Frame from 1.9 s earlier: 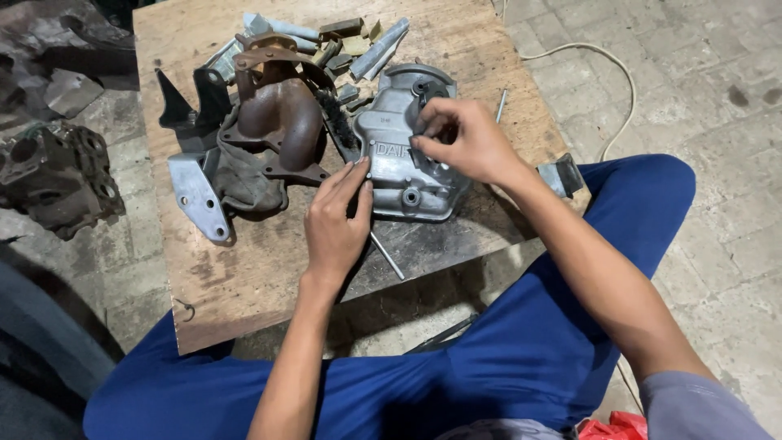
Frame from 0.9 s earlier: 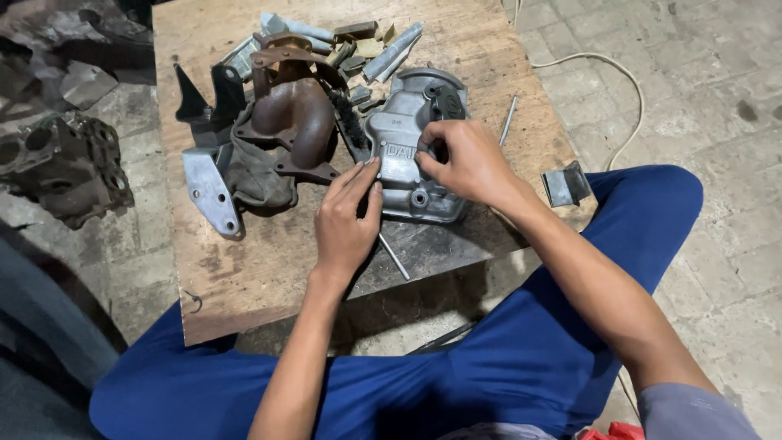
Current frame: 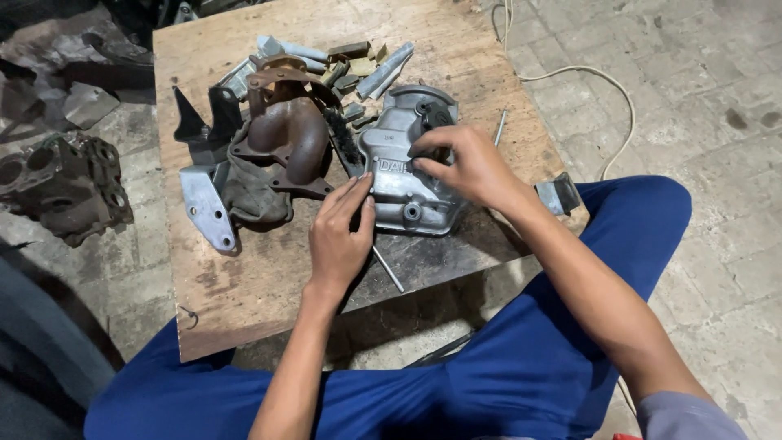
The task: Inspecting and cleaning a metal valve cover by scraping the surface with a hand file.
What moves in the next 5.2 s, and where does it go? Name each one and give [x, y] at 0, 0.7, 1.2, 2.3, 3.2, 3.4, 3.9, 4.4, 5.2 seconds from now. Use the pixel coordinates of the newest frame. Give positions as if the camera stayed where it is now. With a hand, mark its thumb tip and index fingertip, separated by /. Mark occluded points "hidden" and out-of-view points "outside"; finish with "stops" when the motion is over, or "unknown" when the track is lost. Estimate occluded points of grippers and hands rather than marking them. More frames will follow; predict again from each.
small dark piece of sandpaper: [417, 158] [413, 159] [412, 157] [410, 159] [356, 244] [329, 228] [369, 224] [404, 163] [407, 158]
left hand: [368, 198]/[372, 176] [366, 195]/[370, 174] [367, 196]/[369, 173] [370, 193]/[369, 173] [298, 195]/[303, 182] [283, 198]/[286, 180] [343, 188]/[348, 178] [348, 189]/[356, 173] [359, 189]/[354, 170]
right hand: [421, 163]/[412, 152] [410, 172]/[413, 159] [406, 169]/[414, 161] [405, 168]/[413, 159] [361, 248]/[347, 228] [343, 259]/[327, 240] [378, 250]/[362, 238] [412, 238]/[385, 168] [417, 230]/[388, 170]

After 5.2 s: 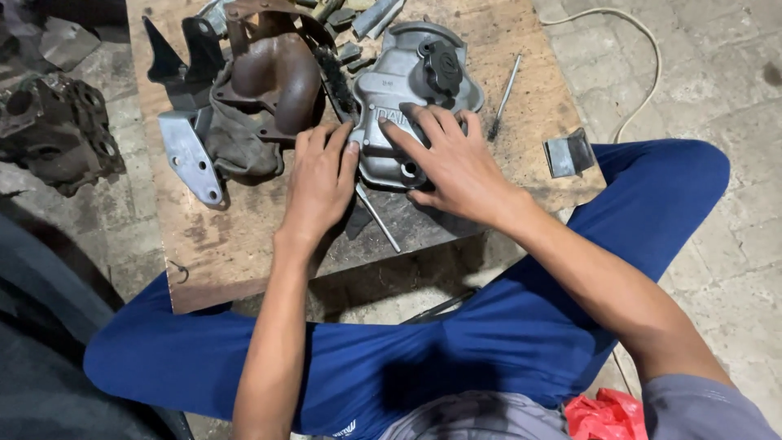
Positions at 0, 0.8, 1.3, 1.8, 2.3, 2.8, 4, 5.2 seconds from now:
small dark piece of sandpaper: [409, 114] hidden hidden hidden hidden hidden [414, 162] [421, 166]
left hand: [355, 146]/[351, 125] [353, 146]/[339, 125] [357, 145]/[346, 124] [358, 143]/[344, 118] [360, 132]/[346, 105] [368, 144]/[356, 118] [356, 152]/[345, 125] [359, 156]/[345, 132]
right hand: [417, 193]/[387, 126] [478, 103]/[456, 54] [448, 302]/[454, 290] [438, 277]/[444, 277] [436, 265]/[440, 264] [383, 305]/[393, 305] [411, 179]/[407, 172] [415, 171]/[420, 160]

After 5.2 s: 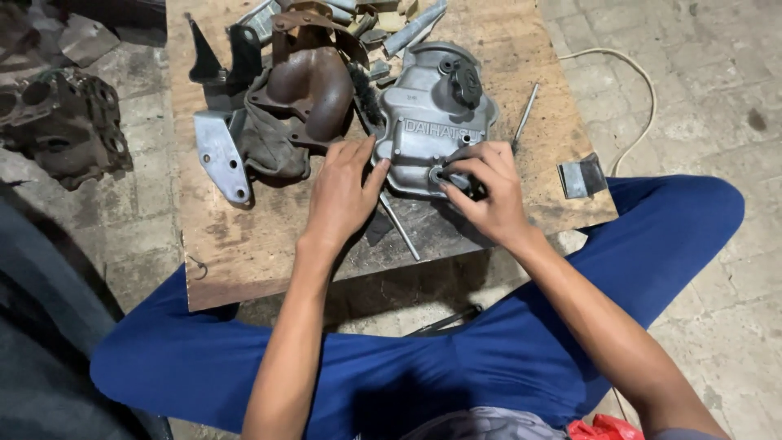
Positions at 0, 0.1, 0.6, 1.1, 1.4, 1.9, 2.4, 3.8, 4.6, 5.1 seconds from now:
wire brush with wooden handle: [365, 105] [365, 105] [365, 105] [365, 105] [365, 105] [365, 105] [375, 110] [394, 96] [471, 138] [477, 130]
small dark piece of sandpaper: [447, 176] [453, 176] [460, 170] [477, 162] [496, 153] hidden hidden hidden hidden hidden
left hand: [387, 163]/[373, 139] [385, 165]/[372, 141] [393, 167]/[378, 143] [382, 157]/[382, 151] [371, 151]/[374, 134] [379, 150]/[377, 138] [369, 164]/[393, 137] [363, 152]/[387, 118] [443, 195]/[429, 189] [463, 216]/[451, 190]
right hand: [441, 181]/[448, 171] [446, 180]/[451, 167] [460, 176]/[457, 160] [479, 168]/[468, 158] [486, 159]/[492, 135] [445, 203]/[466, 123] [454, 203]/[470, 138] [450, 203]/[462, 144] [448, 197]/[453, 141] [465, 184]/[474, 127]

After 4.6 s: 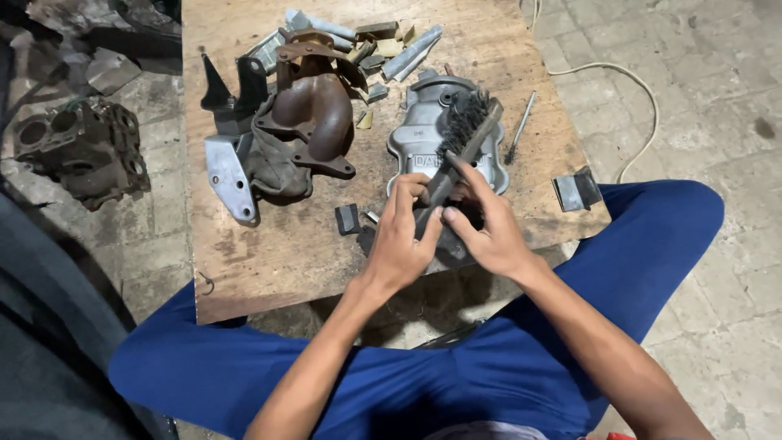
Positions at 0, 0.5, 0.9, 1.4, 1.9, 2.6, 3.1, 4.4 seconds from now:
wire brush with wooden handle: [459, 156] [463, 149] [535, 107] [508, 139] [486, 137] [506, 142] [519, 146] [467, 149]
left hand: [441, 209]/[428, 203] [461, 229]/[449, 204] [416, 194]/[407, 177] [428, 196]/[398, 149] [427, 203]/[399, 160] [425, 203]/[398, 159] [426, 203]/[401, 160] [414, 171]/[388, 126]
right hand: [446, 211]/[449, 158] [462, 198]/[469, 145] [527, 172]/[549, 122] [546, 156]/[531, 144] [511, 140]/[506, 131] [532, 150]/[523, 156] [553, 154]/[536, 148] [491, 160]/[475, 145]

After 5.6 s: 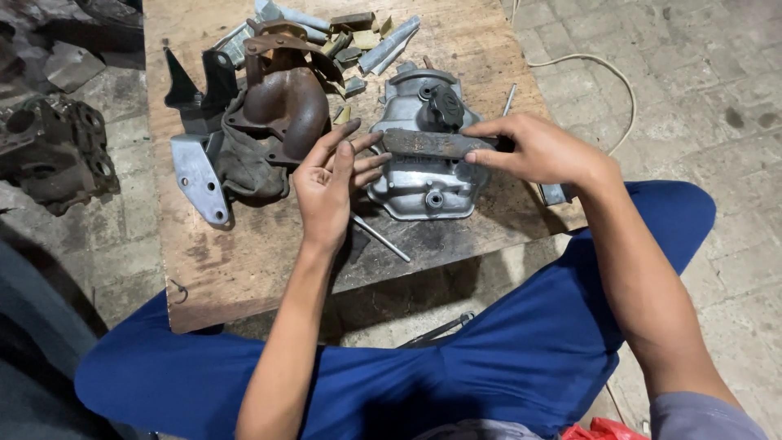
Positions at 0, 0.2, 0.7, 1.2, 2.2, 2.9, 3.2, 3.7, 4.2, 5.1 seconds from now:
dirty grey-green rag: [253, 169] [253, 169] [253, 169] [253, 165] [257, 166] [273, 168] [286, 168] stops
left hand: [345, 141]/[353, 121] [350, 143]/[352, 119] [355, 163]/[327, 121] [275, 191]/[267, 142] [269, 158]/[240, 141] [256, 148]/[217, 128] [290, 186]/[283, 134] [285, 170]/[276, 127] [280, 170]/[267, 129] [271, 167]/[253, 122]

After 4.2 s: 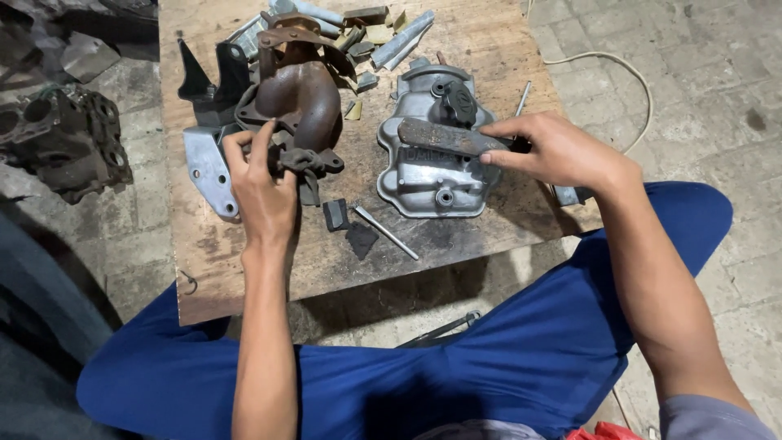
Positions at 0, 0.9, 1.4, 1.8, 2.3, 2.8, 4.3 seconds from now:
wire brush with wooden handle: [463, 141] [463, 140] [463, 138] [463, 141] [463, 139] [461, 138] [445, 139]
dirty grey-green rag: [293, 163] [290, 162] [292, 162] [280, 156] [268, 169] stops
left hand: [288, 165]/[275, 123] [278, 161]/[261, 115] [303, 160]/[262, 92] [322, 153]/[267, 100] [330, 144]/[313, 121] [418, 194]/[383, 134] [416, 193]/[361, 122]
right hand: [489, 155]/[478, 140] [489, 154]/[480, 140] [488, 153]/[482, 142] [487, 153]/[479, 142] [491, 154]/[480, 139] [490, 152]/[480, 137] [468, 154]/[458, 141]

